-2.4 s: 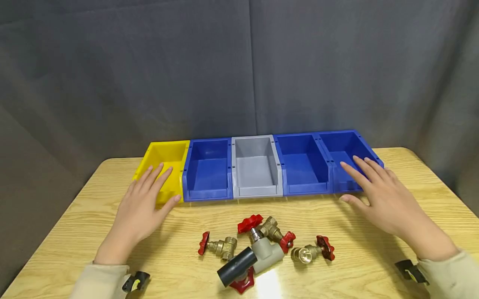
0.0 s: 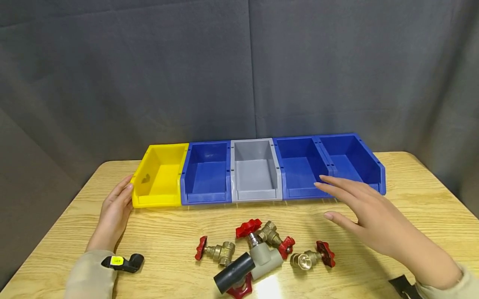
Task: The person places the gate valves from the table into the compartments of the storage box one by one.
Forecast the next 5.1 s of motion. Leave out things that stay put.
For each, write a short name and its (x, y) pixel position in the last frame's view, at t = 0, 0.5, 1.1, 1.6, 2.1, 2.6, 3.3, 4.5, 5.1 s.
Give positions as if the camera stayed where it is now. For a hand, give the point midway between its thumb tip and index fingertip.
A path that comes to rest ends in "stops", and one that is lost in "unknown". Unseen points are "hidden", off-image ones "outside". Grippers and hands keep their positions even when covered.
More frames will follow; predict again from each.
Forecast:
black gate valve with red handwheel: (236, 275) (236, 275) (236, 275) (236, 275) (226, 285) (229, 293) (263, 271) (328, 183) (348, 166)
right hand: (314, 196) (279, 225) (236, 263) (221, 278) (219, 284) (226, 291) (255, 256) (317, 179) (338, 162)

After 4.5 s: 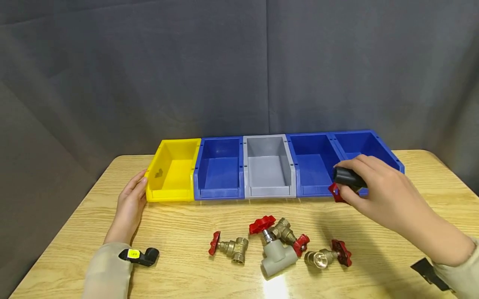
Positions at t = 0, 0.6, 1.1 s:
black gate valve with red handwheel: (347, 181) (367, 164) (369, 150)
right hand: (334, 176) (356, 159) (357, 146)

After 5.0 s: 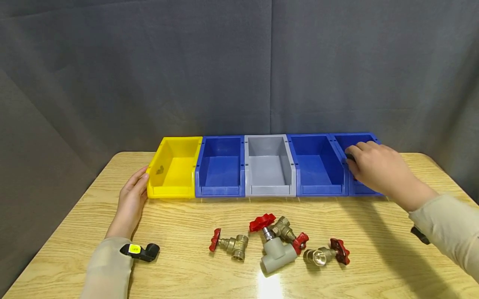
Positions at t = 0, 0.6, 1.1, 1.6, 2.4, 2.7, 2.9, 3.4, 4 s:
right hand: (343, 158) (327, 172) (312, 186) (297, 205) (302, 227) (303, 239) (304, 244) (305, 256) (309, 253)

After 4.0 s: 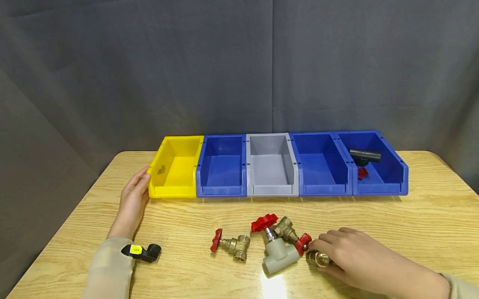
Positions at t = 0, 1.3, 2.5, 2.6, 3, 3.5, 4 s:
brass gate valve with red handwheel: (323, 258) (332, 254) (332, 209) (333, 206) (336, 196) (335, 185) (332, 172)
right hand: (312, 254) (324, 245) (323, 208) (324, 207) (327, 197) (325, 187) (322, 176)

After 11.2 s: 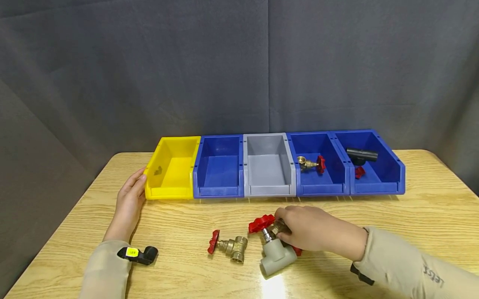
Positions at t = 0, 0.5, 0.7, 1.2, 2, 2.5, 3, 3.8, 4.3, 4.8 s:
brass gate valve with red handwheel: (282, 230) (283, 228) (284, 228) (286, 227) (289, 226) (292, 225) (291, 220) (287, 206) (281, 199) (280, 189)
right hand: (278, 228) (280, 228) (283, 226) (283, 226) (286, 227) (288, 223) (286, 217) (280, 204) (273, 198) (274, 187)

